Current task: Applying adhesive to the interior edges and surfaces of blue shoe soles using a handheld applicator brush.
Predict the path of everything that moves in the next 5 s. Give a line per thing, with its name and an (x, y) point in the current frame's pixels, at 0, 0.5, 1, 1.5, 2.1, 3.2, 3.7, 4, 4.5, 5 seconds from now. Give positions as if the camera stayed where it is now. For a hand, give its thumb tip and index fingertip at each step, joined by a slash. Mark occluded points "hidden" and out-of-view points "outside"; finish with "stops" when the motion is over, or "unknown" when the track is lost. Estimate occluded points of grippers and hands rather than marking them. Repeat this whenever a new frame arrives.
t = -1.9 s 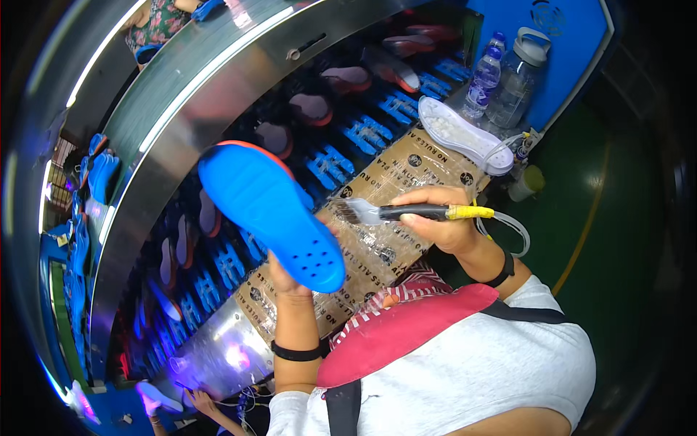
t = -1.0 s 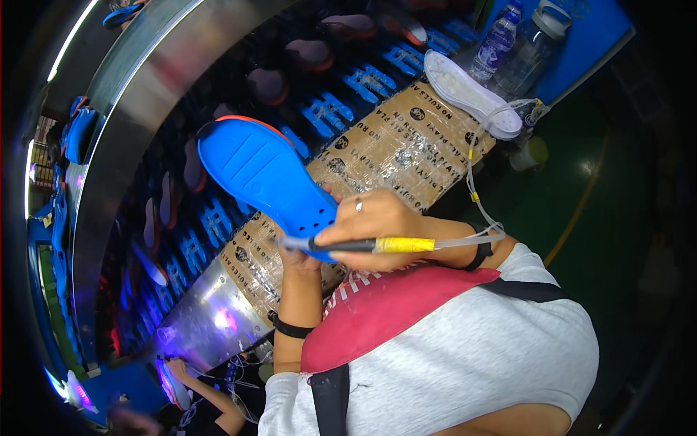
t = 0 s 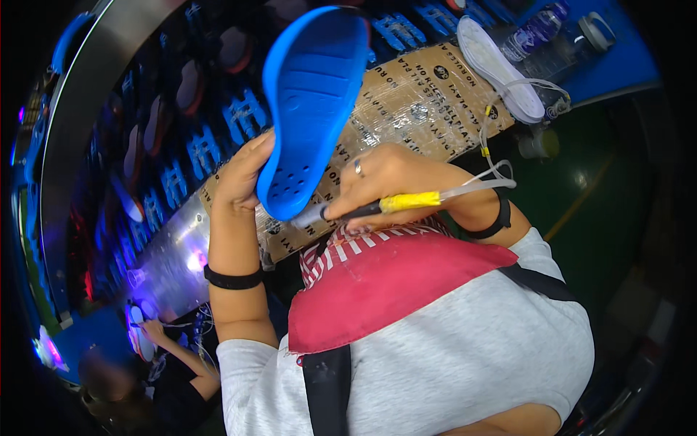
glue applicator brush with black and yellow handle: (365, 209) (355, 220) (372, 202) (385, 166) (356, 156) (320, 216) (336, 215) (339, 226) (346, 242) (339, 241)
blue shoe sole with orange trim: (310, 114) (335, 158) (319, 176) (251, 157) (298, 162) (258, 142) (233, 136) (230, 126) (303, 152) (310, 182)
left hand: (267, 134)/(296, 127) (309, 152)/(325, 160) (292, 170)/(303, 178) (229, 181)/(257, 149) (262, 192)/(298, 158) (232, 180)/(274, 132) (212, 188)/(248, 130) (201, 187)/(245, 129) (240, 164)/(281, 141) (260, 163)/(287, 166)
right hand: (354, 228)/(332, 219) (351, 227)/(331, 224) (368, 227)/(347, 216) (376, 184)/(361, 162) (337, 167)/(328, 146) (312, 229)/(296, 215) (326, 237)/(303, 217) (331, 245)/(310, 229) (341, 257)/(320, 249) (340, 242)/(318, 245)

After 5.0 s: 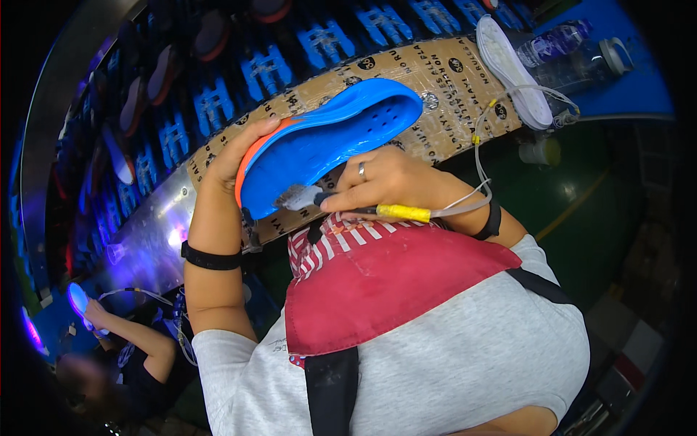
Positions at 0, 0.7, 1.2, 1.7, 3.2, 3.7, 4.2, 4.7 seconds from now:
glue applicator brush with black and yellow handle: (354, 206) (355, 163) (385, 143) (534, 118) (492, 116) (478, 115) (477, 102) (480, 99)
blue shoe sole with orange trim: (321, 144) (310, 147) (311, 121) hidden hidden hidden hidden hidden
blue shoe sole with orange trim: hidden hidden hidden hidden hidden hidden (234, 4) (259, 104)
left hand: (274, 115)/(299, 125) (256, 140)/(294, 131) (262, 124)/(307, 110) unknown
right hand: (353, 208)/(331, 208) (338, 183)/(329, 164) (371, 151)/(367, 129) (519, 117)/(528, 97) (481, 120)/(477, 98) (468, 118)/(460, 95) (468, 102)/(462, 85) (475, 102)/(467, 81)

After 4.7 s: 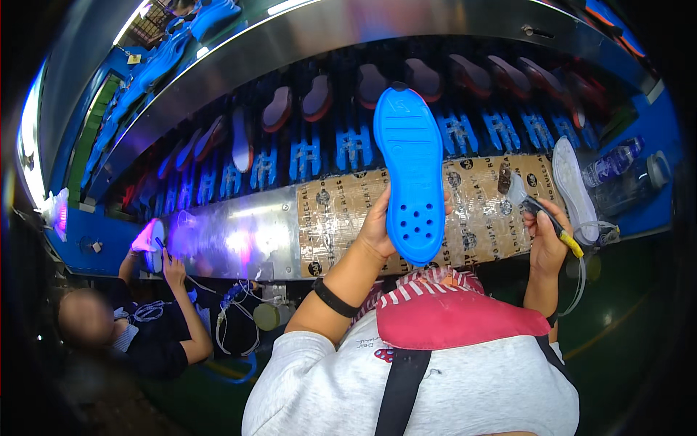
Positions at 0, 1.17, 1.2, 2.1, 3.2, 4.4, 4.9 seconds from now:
glue applicator brush with black and yellow handle: (542, 213) (448, 247) (451, 244) (439, 245) (438, 269) (474, 224) (429, 214)
blue shoe sole with orange trim: (411, 174) (401, 165) (399, 167) (370, 150) (423, 217) (387, 206) (405, 197)
left hand: (390, 180)/(433, 176) (398, 194)/(424, 194) (396, 196)/(423, 194) (354, 172)/(396, 158) (415, 201)/(416, 212) (353, 208)/(399, 205) (368, 211)/(402, 195)
right hand: (539, 214)/(538, 198) (435, 242)/(437, 227) (437, 241)/(439, 225) (429, 254)/(424, 231) (429, 268)/(418, 260) (466, 233)/(464, 214) (424, 215)/(426, 197)

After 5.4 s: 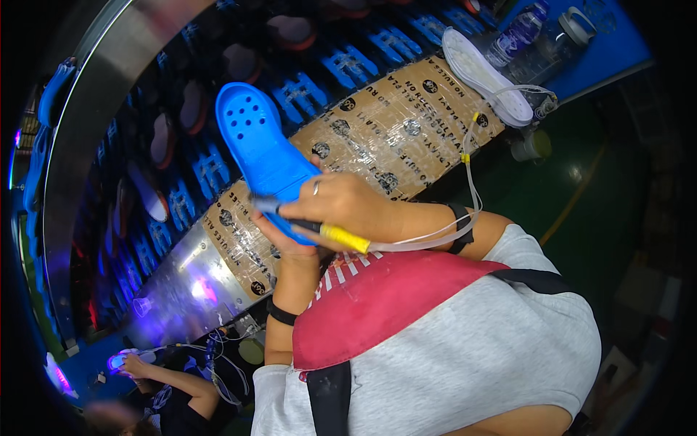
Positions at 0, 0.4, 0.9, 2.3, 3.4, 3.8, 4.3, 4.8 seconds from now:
glue applicator brush with black and yellow handle: (307, 223) (328, 238) (344, 230) (351, 257) (352, 197) (421, 130) (479, 118) (473, 124)
blue shoe sole with orange trim: (269, 163) (244, 160) (224, 155) (316, 194) (298, 177) (297, 170) hidden hidden
left hand: (250, 206)/(285, 163) (226, 207)/(259, 148) (213, 215)/(241, 151) (266, 178)/(294, 180) (260, 190)/(295, 171) (265, 195)/(311, 166) unknown
right hand: (302, 222)/(289, 212) (321, 251)/(302, 236) (337, 255)/(312, 236) (347, 255)/(329, 264) (343, 203)/(333, 187) (405, 140)/(402, 118) (469, 120)/(463, 106) (463, 127)/(459, 112)

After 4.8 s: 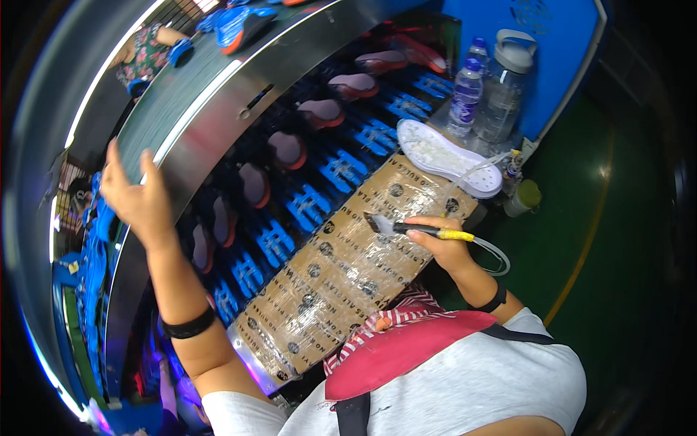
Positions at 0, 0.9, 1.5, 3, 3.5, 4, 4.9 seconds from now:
glue applicator brush with black and yellow handle: (419, 229) (390, 245) (324, 281) (321, 331) (331, 341) (332, 344) (335, 314)
blue shoe sole with orange trim: hidden (128, 255) (280, 269) (245, 284) (301, 266) (316, 300) (248, 294)
left hand: (145, 153)/(117, 137) (141, 308)/(140, 242) (279, 300)/(314, 276) (249, 311)/(280, 277) (274, 290)/(292, 280) (291, 300)/(305, 308) (252, 315)/(268, 295)
right hand: (410, 236)/(407, 222) (379, 252)/(373, 237) (314, 290)/(301, 274) (316, 347)/(301, 335) (329, 345)/(316, 339) (333, 351)/(314, 349) (335, 327)/(319, 315)

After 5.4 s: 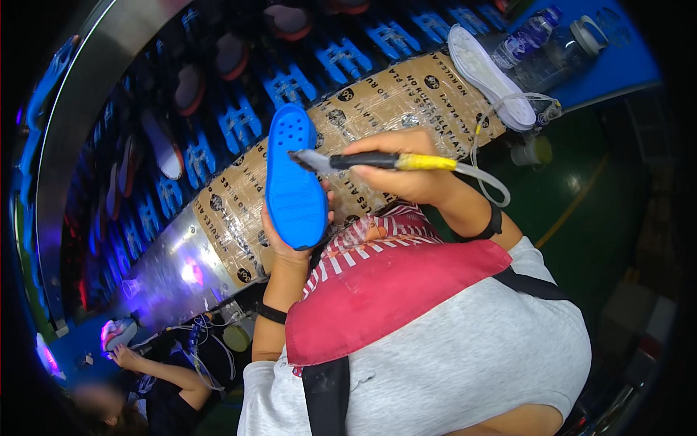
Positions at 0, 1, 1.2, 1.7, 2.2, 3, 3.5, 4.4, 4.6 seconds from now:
glue applicator brush with black and yellow handle: (372, 160) (303, 224) (306, 223) (322, 235) (334, 228) (341, 243) (332, 233) (341, 177) (357, 142)
blue shoe sole with orange trim: (294, 178) (256, 144) (250, 135) (227, 137) (204, 135) (305, 166) (297, 181) (298, 174) (293, 177)
left hand: (262, 198)/(306, 174) (237, 202)/(274, 141) (224, 195)/(274, 133) (207, 192)/(242, 128) (186, 207)/(224, 132) (245, 161)/(282, 151) (248, 161)/(275, 164) (251, 181)/(287, 168) (257, 178)/(299, 166)
right hand: (357, 172)/(346, 152) (293, 234)/(277, 220) (292, 230)/(281, 215) (319, 260)/(296, 243) (326, 250)/(303, 232) (336, 259)/(315, 253) (333, 236)/(309, 234) (326, 193)/(318, 181) (338, 149)/(335, 134)

